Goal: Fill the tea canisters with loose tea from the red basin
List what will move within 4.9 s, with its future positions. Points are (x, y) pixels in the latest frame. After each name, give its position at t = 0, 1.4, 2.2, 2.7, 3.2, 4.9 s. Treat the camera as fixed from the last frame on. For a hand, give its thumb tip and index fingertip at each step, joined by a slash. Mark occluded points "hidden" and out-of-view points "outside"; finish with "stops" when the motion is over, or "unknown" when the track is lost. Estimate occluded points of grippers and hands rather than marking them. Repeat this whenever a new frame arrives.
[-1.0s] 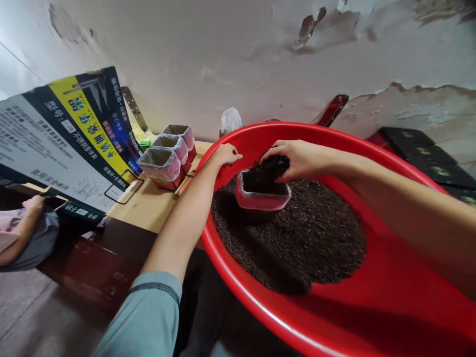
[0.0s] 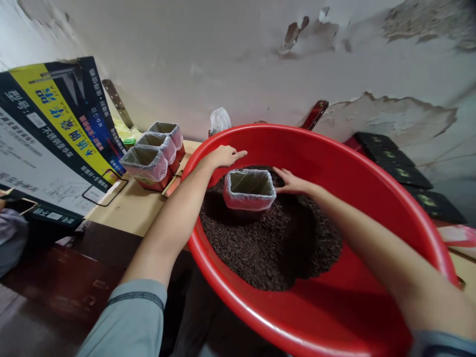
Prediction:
right hand: (268, 188)/(272, 166) (276, 178)/(289, 166) (285, 176)/(293, 165) unknown

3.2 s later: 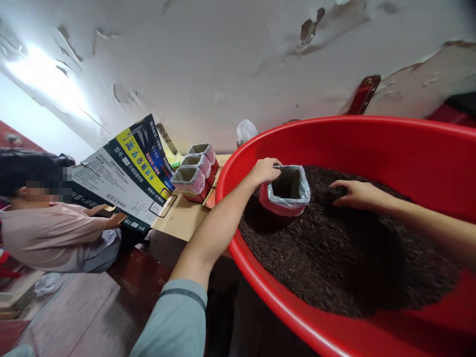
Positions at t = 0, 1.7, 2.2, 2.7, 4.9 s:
left hand: (275, 172)/(283, 168) (276, 172)/(281, 167) (276, 172)/(280, 169) (275, 172)/(279, 169) (278, 205)/(284, 203)
right hand: (333, 197)/(329, 188) (345, 183)/(357, 175) unknown

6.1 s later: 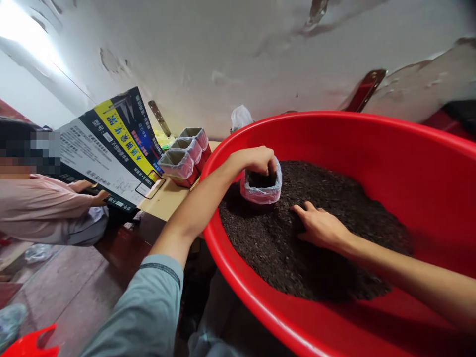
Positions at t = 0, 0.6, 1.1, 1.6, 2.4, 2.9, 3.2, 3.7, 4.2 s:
left hand: (262, 173)/(273, 175) (255, 144)/(263, 143) (250, 143)/(258, 142) (260, 147)/(260, 149) (265, 159)/(265, 159) (265, 154)/(264, 157) (257, 161)/(257, 165) (266, 153)/(256, 163) (265, 153)/(258, 161)
right hand: (303, 233)/(292, 211) (283, 162)/(288, 146) (248, 163)/(254, 160) (294, 166)/(304, 161) (296, 209)/(291, 195) (282, 155)/(289, 145) (251, 168)/(252, 160) (258, 181)/(260, 185) (258, 167)/(256, 172)

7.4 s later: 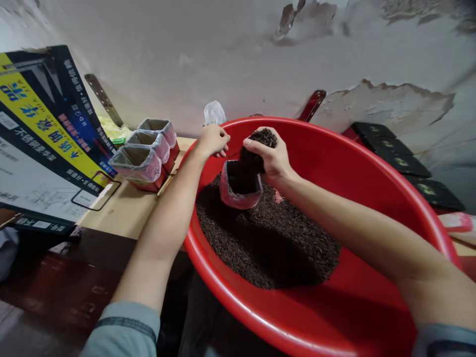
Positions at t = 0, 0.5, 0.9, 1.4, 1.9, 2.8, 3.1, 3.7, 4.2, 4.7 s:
left hand: (230, 139)/(231, 146) (238, 152)/(235, 155) (242, 175)/(249, 171) (240, 186)/(247, 184) (240, 165)/(247, 164) (240, 176)/(248, 173) (238, 183)/(244, 178) (242, 165)/(247, 163) (230, 148)/(232, 149) (237, 189)/(245, 183)
right hand: (243, 141)/(253, 133) (236, 153)/(241, 150) (266, 234)/(264, 205) (274, 234)/(259, 215) (270, 171)/(276, 158) (271, 228)/(269, 198) (276, 260)/(262, 225) (276, 198)/(272, 189) (239, 148)/(243, 146) (276, 264)/(267, 218)

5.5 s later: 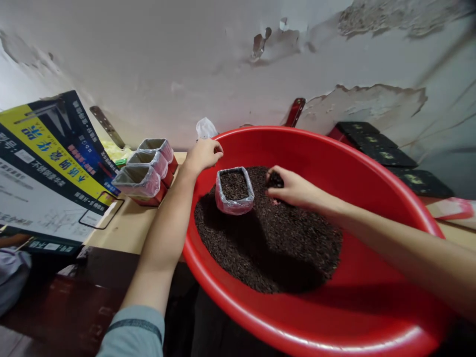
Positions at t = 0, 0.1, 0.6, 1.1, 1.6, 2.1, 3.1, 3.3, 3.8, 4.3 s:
left hand: (219, 155)/(222, 155) (219, 157)/(222, 157) (239, 164)/(235, 160) (259, 197)/(234, 167) (260, 172)/(242, 158) (263, 164)/(246, 149) (222, 159)/(225, 183) (222, 161)/(221, 181) (221, 171)/(224, 163) unknown
right hand: (265, 193)/(265, 183) (252, 177)/(257, 167) (245, 163)/(256, 166) (275, 219)/(271, 215) (272, 229)/(269, 221) (272, 235)/(268, 225) (237, 184)/(230, 170) (238, 167)/(239, 167) (242, 167)/(240, 157) (250, 162)/(241, 154)

